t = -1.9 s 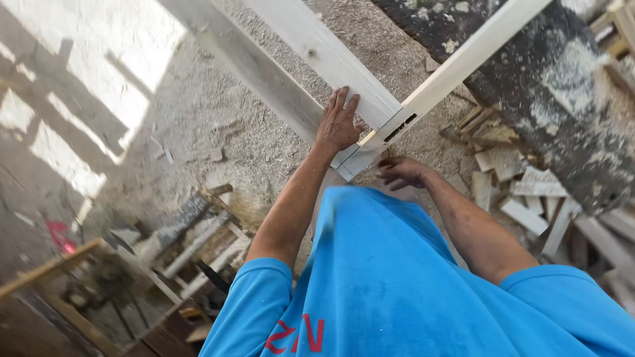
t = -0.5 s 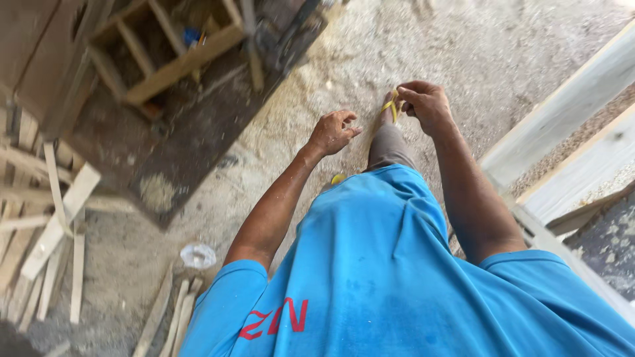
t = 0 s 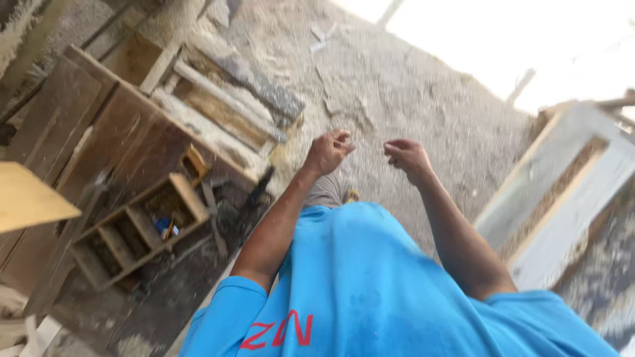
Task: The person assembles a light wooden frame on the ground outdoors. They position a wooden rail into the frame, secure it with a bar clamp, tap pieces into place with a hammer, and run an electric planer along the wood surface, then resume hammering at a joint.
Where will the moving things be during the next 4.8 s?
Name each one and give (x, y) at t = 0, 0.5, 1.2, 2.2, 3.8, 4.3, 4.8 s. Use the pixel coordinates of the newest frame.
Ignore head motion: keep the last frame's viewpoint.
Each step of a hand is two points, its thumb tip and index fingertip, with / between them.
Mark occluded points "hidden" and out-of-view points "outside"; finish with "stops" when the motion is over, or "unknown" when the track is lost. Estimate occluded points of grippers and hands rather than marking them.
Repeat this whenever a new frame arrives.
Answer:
left hand: (353, 146)/(347, 136) (339, 3)/(334, 6) outside outside outside outside outside
right hand: (386, 145)/(383, 143) (383, 2)/(382, 6) outside outside unknown

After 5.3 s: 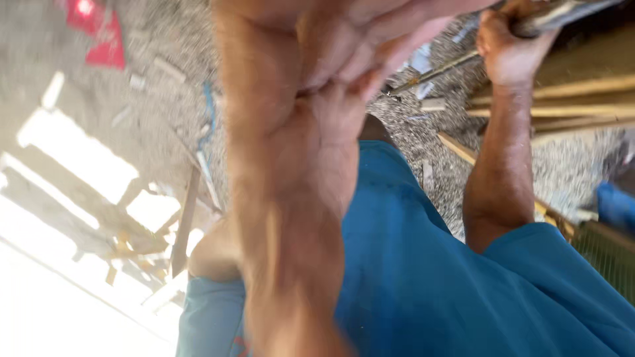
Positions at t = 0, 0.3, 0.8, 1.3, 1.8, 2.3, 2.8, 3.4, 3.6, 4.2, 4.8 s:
long metal bar clamp: (501, 42) (376, 24) outside outside outside outside outside outside outside outside outside
left hand: (296, 165)/(323, 18) outside outside outside outside outside outside outside outside outside outside
right hand: (489, 15)/(504, 17) outside outside outside outside outside outside outside outside outside outside

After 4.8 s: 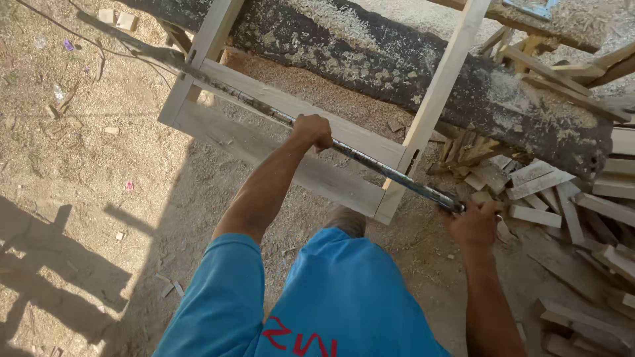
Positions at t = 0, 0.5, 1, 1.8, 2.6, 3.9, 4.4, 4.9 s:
long metal bar clamp: (322, 139) (306, 113) (350, 105) (375, 126) (366, 119) (376, 61) (397, 71) (380, 76)
light wooden frame: (327, 89) (327, 89) (327, 89) (327, 89) (327, 89) (327, 89) (358, 96) (346, 96)
left hand: (316, 151)/(318, 144) (321, 123)/(318, 117) (359, 99)/(362, 106) (371, 103)/(371, 116) (375, 119)/(356, 125) (374, 34)/(372, 48) (423, 108)/(402, 91) (404, 128)/(389, 107)
right hand: (435, 211)/(462, 201) (424, 190)/(436, 186) (431, 164)/(435, 159) (440, 167)/(445, 160) (435, 158)/(437, 151) (459, 101)/(464, 98) (458, 98)/(460, 96) (447, 115)/(448, 108)

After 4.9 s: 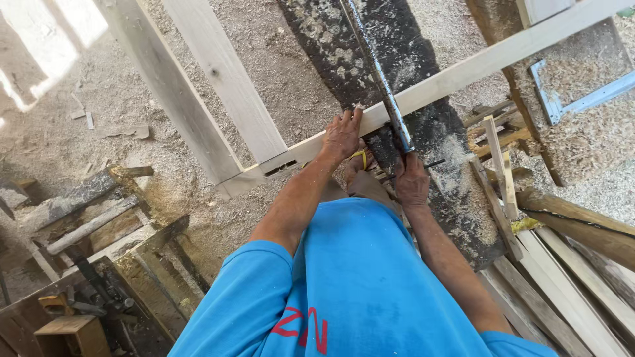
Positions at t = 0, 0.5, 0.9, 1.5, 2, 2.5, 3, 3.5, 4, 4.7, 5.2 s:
long metal bar clamp: (375, 69) (355, 82) (356, 98) (365, 103) (362, 107) (362, 100) (355, 95) (356, 100) (365, 96) (362, 88) (357, 68)
light wooden frame: (322, 64) (310, 91) stops
left hand: (356, 140)/(358, 108) (347, 116)/(340, 97) (367, 64)/(353, 72) (369, 59)/(367, 73) (364, 63)/(362, 74) (365, 60)/(360, 73) (362, 63)/(356, 69) (362, 64)/(354, 74) (369, 63)/(363, 72) stops
right hand: (400, 160)/(407, 154) (368, 168)/(378, 163) (383, 177)/(409, 164) (386, 181)/(384, 174) (386, 181)/(392, 167) (397, 165)/(379, 176) (385, 176)/(387, 172) (373, 181)/(380, 177) (380, 172)/(387, 165) (401, 173)/(380, 178) (386, 172)/(395, 172)

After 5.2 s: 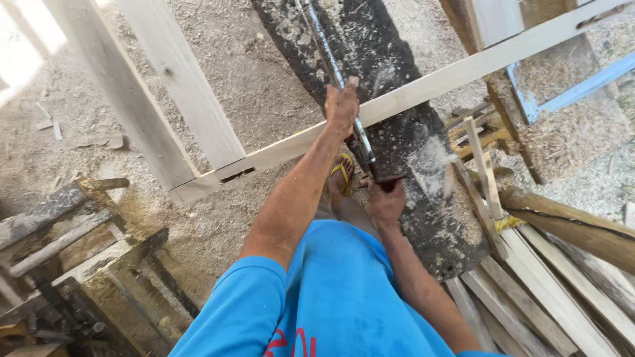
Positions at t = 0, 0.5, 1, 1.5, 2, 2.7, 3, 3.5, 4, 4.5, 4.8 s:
long metal bar clamp: (338, 79) (333, 85) (330, 85) (331, 78) (314, 74) (304, 98) (301, 99) (299, 96) (292, 90) (290, 81) (285, 73)
light wooden frame: (298, 69) (298, 69) (298, 69) (286, 66) (261, 59) (228, 81) (224, 71) stops
left hand: (355, 76)/(346, 87) (350, 96)/(345, 99) (346, 97)/(343, 101) (350, 110)/(326, 118) (332, 119)/(312, 131) (320, 118)/(300, 111) (338, 148)/(304, 136) (324, 158)/(316, 173) stops
right hand: (370, 182)/(379, 182) (361, 183)/(360, 183) (373, 171)/(357, 181) (355, 188)/(369, 165) (325, 185)/(348, 170) (310, 186)/(318, 171) (310, 184)/(316, 169) (324, 177)/(320, 179) (304, 190)/(319, 174) (321, 165)/(312, 165) (310, 188)/(327, 177)

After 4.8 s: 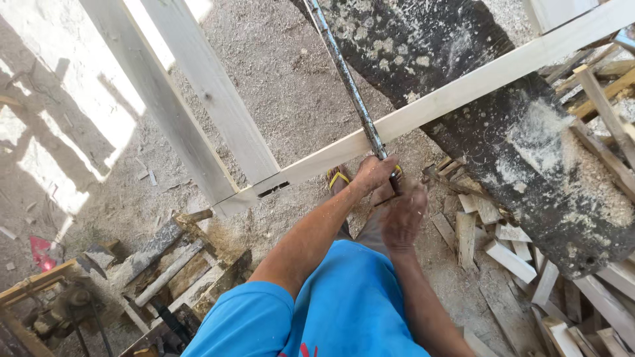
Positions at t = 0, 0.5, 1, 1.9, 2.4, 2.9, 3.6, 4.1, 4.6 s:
long metal bar clamp: (346, 77) (344, 70) (344, 71) (341, 52) (338, 48) (337, 50) (342, 78) (314, 91) (314, 91)
left hand: (399, 159)/(393, 169) (395, 157)/(388, 176) (396, 157)/(389, 172) (394, 160)/(389, 172) (395, 162)/(386, 179) (395, 161)/(384, 178) (395, 164)/(388, 178) (363, 163)/(359, 166) (241, 298)/(251, 284)
right hand: (393, 191)/(411, 176) (397, 174)/(391, 176) (395, 193)/(411, 179) (395, 190)/(419, 177) (388, 176)/(390, 174) (393, 186)/(410, 174) (393, 176)/(388, 178) (371, 205)/(381, 203) (270, 298)/(268, 283)

